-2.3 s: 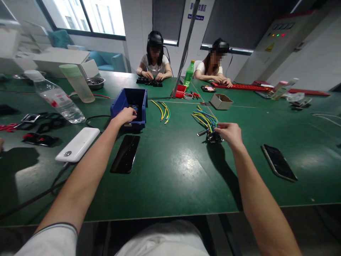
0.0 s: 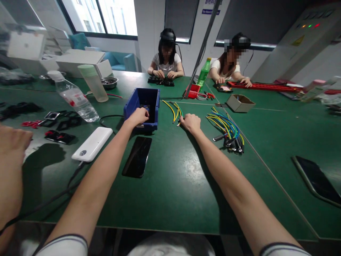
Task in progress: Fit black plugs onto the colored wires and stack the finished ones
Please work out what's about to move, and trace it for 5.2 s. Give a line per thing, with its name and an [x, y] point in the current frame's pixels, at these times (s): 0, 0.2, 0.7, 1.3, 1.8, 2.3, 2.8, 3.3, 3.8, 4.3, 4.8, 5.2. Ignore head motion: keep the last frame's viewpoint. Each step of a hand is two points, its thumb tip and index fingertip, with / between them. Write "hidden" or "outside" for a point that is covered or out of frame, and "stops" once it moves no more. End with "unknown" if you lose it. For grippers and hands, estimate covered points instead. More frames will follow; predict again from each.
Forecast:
green wire with yellow stripe: [180, 111] [183, 111] [186, 111] [190, 109] [191, 110] [192, 111] [192, 117] [204, 125] [217, 132] [212, 132] [222, 134] [217, 130]
black sleeve plug: hidden hidden hidden [148, 112] [148, 124] [169, 150] [171, 163] [171, 158] [173, 156] stops
left hand: [147, 119]/[149, 119] [148, 119]/[149, 118] [148, 115]/[149, 115] [149, 112]/[149, 111] [144, 126]/[149, 125] [161, 152]/[166, 156] [171, 161]/[170, 166] [169, 160]/[172, 164] [177, 160]/[175, 161] [179, 162]/[177, 163] stops
right hand: [182, 117]/[186, 121] [185, 117]/[187, 119] [187, 117]/[189, 120] [193, 114]/[190, 119] [193, 114]/[191, 118] [193, 114]/[191, 119] [192, 121]/[191, 129] [199, 141]/[202, 143] [193, 154]/[195, 152] [193, 153]/[189, 154] [194, 152]/[191, 152] [193, 153]/[193, 153]

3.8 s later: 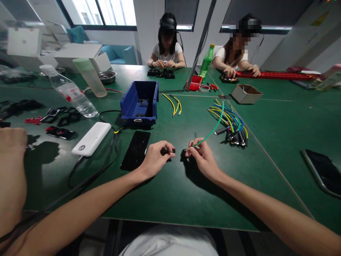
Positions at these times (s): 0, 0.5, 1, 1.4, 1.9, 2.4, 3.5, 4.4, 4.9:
green wire with yellow stripe: [217, 125] [213, 125] [223, 128] [217, 124] [217, 123] [216, 125] [220, 128] [225, 134] [221, 132]
black sleeve plug: [170, 151] [172, 153] [172, 152] [172, 152] [172, 153] [174, 154] stops
left hand: [174, 154]/[172, 155] [177, 157]/[174, 157] [176, 157]/[174, 158] [176, 157]/[174, 158] [177, 157]/[174, 158] [178, 158]/[175, 159] [181, 160]/[175, 160] [179, 158]/[173, 160] [179, 159]/[173, 162]
right hand: [191, 148]/[193, 146] [191, 147]/[187, 148] [191, 146]/[189, 146] [190, 147]/[191, 147] [191, 146]/[192, 147] [192, 148]/[193, 149] [189, 152]/[189, 152] [187, 154]/[191, 154] [186, 154]/[191, 153]

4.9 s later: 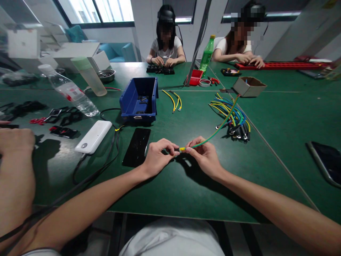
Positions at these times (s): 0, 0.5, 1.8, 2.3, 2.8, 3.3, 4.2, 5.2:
green wire with yellow stripe: [221, 126] [221, 126] [224, 128] [224, 127] [222, 127] [223, 128] [217, 127] [218, 109]
black sleeve plug: [176, 149] [178, 147] [180, 146] [180, 147] [180, 148] [180, 148] [182, 149] [193, 139]
left hand: [179, 154]/[173, 157] [175, 153]/[177, 155] [177, 149]/[177, 145] [176, 149]/[177, 146] [176, 150]/[178, 147] [176, 151]/[178, 147] [181, 152]/[178, 149] [157, 117]/[155, 115]
right hand: [186, 149]/[191, 148] [186, 147]/[191, 147] [186, 148]/[189, 147] [185, 148]/[189, 147] [184, 149]/[188, 148] [185, 148]/[190, 146] [185, 148]/[191, 141] [200, 136]/[213, 116]

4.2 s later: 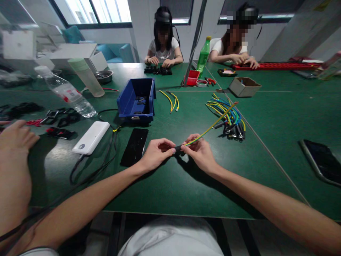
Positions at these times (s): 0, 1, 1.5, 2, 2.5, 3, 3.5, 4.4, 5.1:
green wire with yellow stripe: [212, 127] [215, 109] [218, 101] [251, 73] [249, 93] [241, 101] [235, 106] [234, 111] [234, 111]
black sleeve plug: [178, 148] [190, 139] [200, 131] [223, 117] [238, 118] [236, 123] [233, 126] hidden hidden
left hand: [177, 151]/[175, 148] [154, 117]/[152, 115] [146, 109]/[148, 105] [143, 113]/[147, 110] stops
right hand: [182, 147]/[188, 141] [195, 135]/[209, 116] [204, 128]/[215, 105] [226, 112]/[244, 91] [240, 111]/[250, 97] [239, 118]/[243, 107] [239, 121]/[241, 112] [248, 112]/[245, 108] [198, 136]/[200, 135]

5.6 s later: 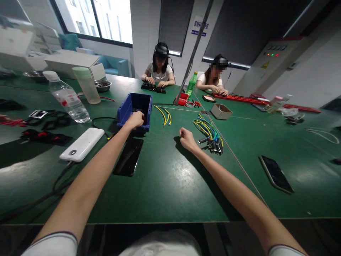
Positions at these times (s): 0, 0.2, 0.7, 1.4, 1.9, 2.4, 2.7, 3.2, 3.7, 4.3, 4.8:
yellow wire with ring terminal: [170, 115] [170, 115] [170, 114] [174, 117] [180, 129] [185, 132] [187, 133] [189, 132] [191, 134] [193, 141] [195, 138]
black sleeve plug: hidden hidden hidden hidden hidden hidden hidden [142, 112] [171, 155] [167, 159] [167, 157]
left hand: [141, 123]/[145, 120] [140, 123]/[144, 121] [141, 123]/[145, 120] [142, 123]/[145, 119] [141, 119]/[143, 116] [140, 123]/[142, 119] [139, 124]/[143, 122] [144, 114]/[141, 112] [174, 158]/[174, 156] [171, 163]/[170, 159] [170, 159]/[171, 157]
right hand: [182, 139]/[181, 137] [176, 130]/[174, 128] [169, 122]/[171, 122] [171, 120]/[171, 123] [176, 142]/[178, 143] [182, 148]/[182, 148] [183, 147]/[184, 148] [185, 147]/[186, 148] [185, 147]/[187, 147] [182, 150]/[184, 152] [184, 149]/[184, 152]

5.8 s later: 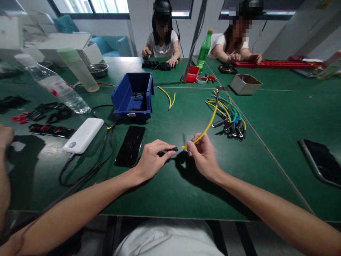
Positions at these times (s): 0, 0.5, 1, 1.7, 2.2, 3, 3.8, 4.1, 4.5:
yellow wire with ring terminal: [212, 121] [211, 121] [206, 123] [206, 125] [205, 127] [207, 126] [207, 126] [210, 128] [210, 127]
right hand: [188, 142]/[192, 144] [187, 144]/[191, 144] [186, 143]/[190, 142] [184, 145]/[188, 145] [183, 147]/[186, 146] [183, 143]/[186, 142] [181, 145]/[185, 145] stops

